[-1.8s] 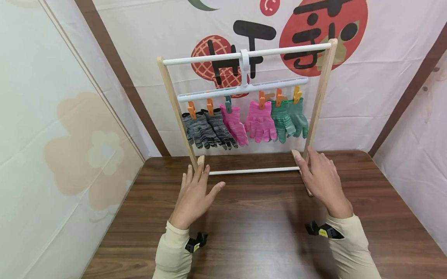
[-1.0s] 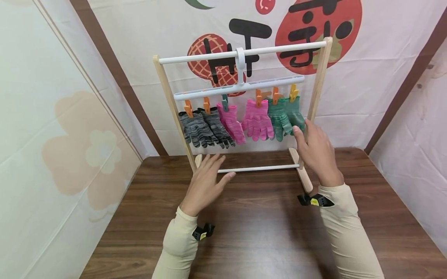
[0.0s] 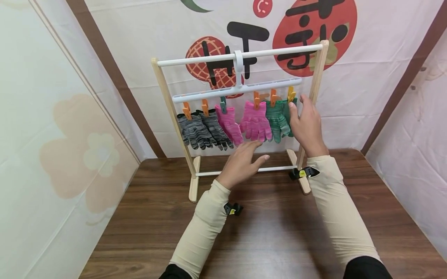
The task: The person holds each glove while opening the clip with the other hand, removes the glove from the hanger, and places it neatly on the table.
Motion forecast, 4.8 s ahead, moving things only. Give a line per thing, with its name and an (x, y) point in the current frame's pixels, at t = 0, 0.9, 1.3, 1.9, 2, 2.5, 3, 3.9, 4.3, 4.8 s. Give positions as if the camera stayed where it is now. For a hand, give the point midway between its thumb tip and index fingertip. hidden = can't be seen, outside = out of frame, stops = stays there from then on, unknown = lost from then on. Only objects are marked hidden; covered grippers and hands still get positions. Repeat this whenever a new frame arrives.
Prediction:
green glove: (288, 115) (288, 115) (288, 115) (288, 115) (288, 115) (288, 115) (288, 115) (288, 115) (315, 153) (314, 154)
left hand: (256, 148) (264, 139) (265, 139) (270, 139) (272, 138) (280, 135) (287, 136) (279, 132) (279, 129) (276, 131)
right hand: (286, 98) (283, 90) (285, 92) (288, 99) (288, 99) (289, 103) (289, 106) (288, 110) stops

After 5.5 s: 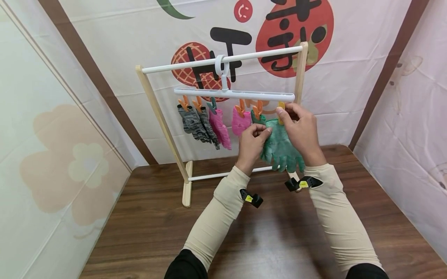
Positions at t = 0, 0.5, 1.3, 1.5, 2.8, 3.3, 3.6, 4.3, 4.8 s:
green glove: (281, 146) (283, 141) (276, 146) (271, 150) (224, 184) (212, 192) (207, 198) (199, 215) (192, 223)
left hand: (261, 129) (262, 128) (260, 135) (255, 139) (208, 171) (199, 178) (196, 184) (187, 197) (181, 203)
right hand: (269, 108) (271, 105) (272, 103) (272, 104) (274, 99) (277, 91) stops

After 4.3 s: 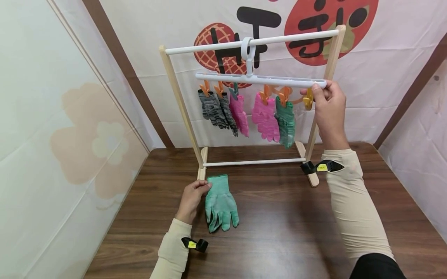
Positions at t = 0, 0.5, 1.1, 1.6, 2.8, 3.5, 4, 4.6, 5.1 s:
green glove: (221, 204) (211, 210) (208, 214) (207, 219) (212, 227) stops
left hand: (203, 184) (196, 189) (193, 196) (191, 200) (184, 188) (221, 151) (245, 136) (250, 133) (259, 127)

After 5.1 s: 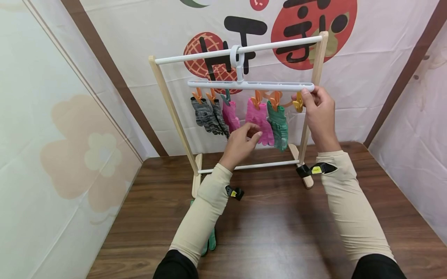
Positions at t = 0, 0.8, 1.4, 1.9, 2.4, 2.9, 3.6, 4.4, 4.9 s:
left hand: (252, 131) (258, 128) (262, 122) (263, 122) (262, 122) (262, 123) (263, 121) (261, 120) (259, 118)
right hand: (292, 88) (301, 96) (287, 101) (269, 103) (268, 99) (268, 97) stops

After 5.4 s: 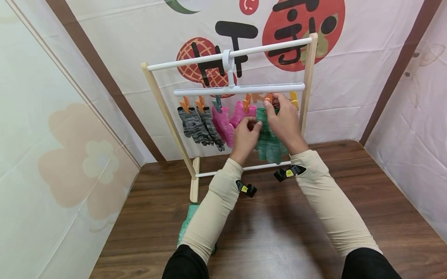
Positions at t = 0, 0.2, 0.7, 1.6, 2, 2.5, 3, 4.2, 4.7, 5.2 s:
green glove: (268, 136) (267, 133) (269, 131) (266, 138) (264, 140) (262, 144) (258, 148) (249, 153) (243, 162) (242, 186)
left hand: (250, 121) (250, 122) (251, 122) (251, 124) (251, 127) (248, 132) (245, 138) (237, 144) (232, 154) (229, 176)
right hand: (257, 99) (257, 99) (258, 98) (258, 97) (258, 97) (259, 95) (261, 91) (262, 85) stops

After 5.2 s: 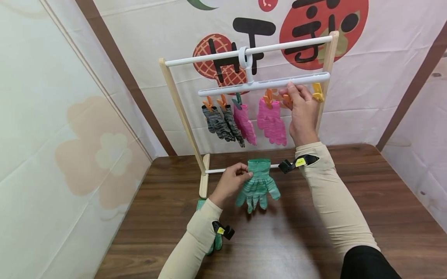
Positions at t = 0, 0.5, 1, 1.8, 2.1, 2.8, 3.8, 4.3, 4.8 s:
green glove: (258, 184) (245, 202) (243, 211) (240, 215) (238, 214) (241, 216) stops
left hand: (242, 173) (230, 187) (225, 195) (219, 201) (216, 201) (230, 154) (250, 117) stops
right hand: (279, 84) (279, 84) (279, 84) (279, 85) (279, 84) (279, 86) (285, 100) (284, 108) (270, 108)

